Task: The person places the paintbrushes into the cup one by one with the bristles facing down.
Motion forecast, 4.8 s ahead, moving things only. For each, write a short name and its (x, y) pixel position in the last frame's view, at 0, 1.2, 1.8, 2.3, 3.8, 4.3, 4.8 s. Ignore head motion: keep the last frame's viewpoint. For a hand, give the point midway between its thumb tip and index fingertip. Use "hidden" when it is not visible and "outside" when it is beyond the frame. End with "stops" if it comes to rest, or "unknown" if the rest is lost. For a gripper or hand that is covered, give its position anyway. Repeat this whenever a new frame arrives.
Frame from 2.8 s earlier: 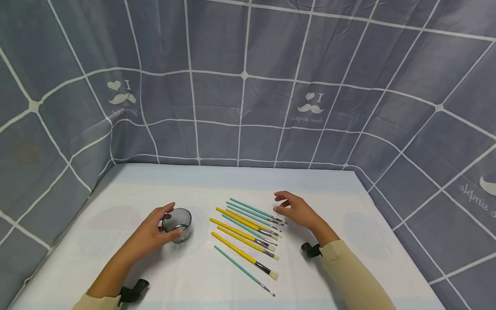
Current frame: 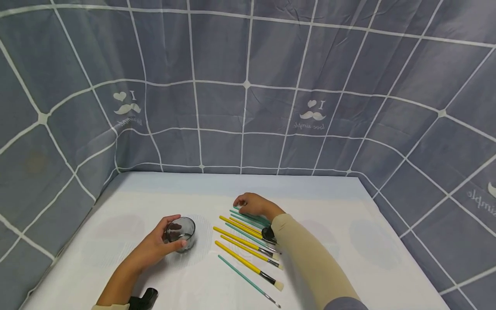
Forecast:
teal paintbrush: (261, 219) (259, 211) (253, 208) (240, 212) (207, 193) (193, 204) (188, 212)
right hand: (233, 209) (235, 194) (234, 185) (228, 183) (218, 163) (202, 173) (191, 184)

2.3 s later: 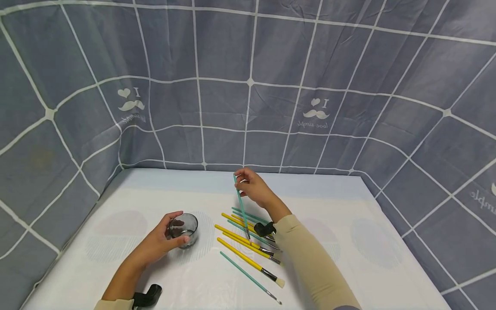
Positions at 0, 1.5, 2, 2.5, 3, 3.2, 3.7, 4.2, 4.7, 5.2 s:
teal paintbrush: (243, 209) (210, 191) (196, 201) (191, 209) stops
right hand: (231, 180) (221, 160) (205, 170) (194, 181) (192, 183) (197, 183) (215, 187) (229, 194) (233, 203) (233, 209)

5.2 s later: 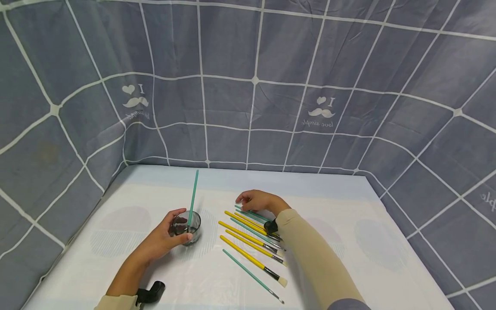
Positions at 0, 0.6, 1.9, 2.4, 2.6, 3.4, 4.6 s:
teal paintbrush: (263, 219) (262, 219) (262, 219) (261, 212) (258, 209) (239, 206) (209, 188)
right hand: (236, 208) (237, 209) (238, 207) (237, 194) (236, 190) (229, 176) (217, 158)

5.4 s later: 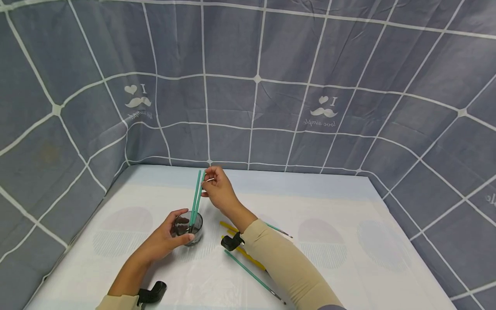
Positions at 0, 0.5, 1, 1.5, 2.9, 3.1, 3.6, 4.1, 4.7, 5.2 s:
thin teal paintbrush: (268, 225) (268, 225) (268, 225) (268, 225) (266, 223) (266, 223) (266, 222) (266, 218) (261, 213) (248, 207)
right hand: (200, 178) (201, 179) (219, 182) (235, 194) (241, 214) (241, 214) (242, 212) (242, 204) (241, 192) (236, 182)

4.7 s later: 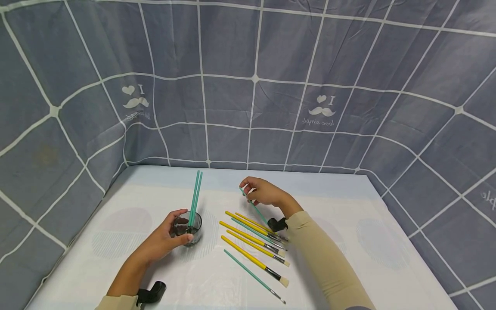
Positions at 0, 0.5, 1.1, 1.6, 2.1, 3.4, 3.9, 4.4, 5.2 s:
thin teal paintbrush: (259, 213) (245, 208) (221, 197) (207, 195) (198, 209) stops
right hand: (240, 192) (234, 181) (224, 169) (214, 170) (201, 184) (225, 197) (238, 208) (238, 214) (238, 217)

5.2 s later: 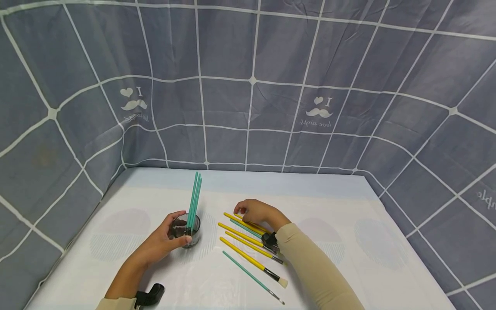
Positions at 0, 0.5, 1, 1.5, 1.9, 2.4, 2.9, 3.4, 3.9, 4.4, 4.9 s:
thin yellow paintbrush: (260, 229) (261, 227) (260, 221) (247, 217) (235, 214) (218, 209) (207, 196) (202, 202) (198, 211) stops
right hand: (236, 218) (239, 213) (236, 202) (228, 193) (225, 185) (217, 176) (214, 167) (207, 174) (200, 183) (205, 186) (219, 199)

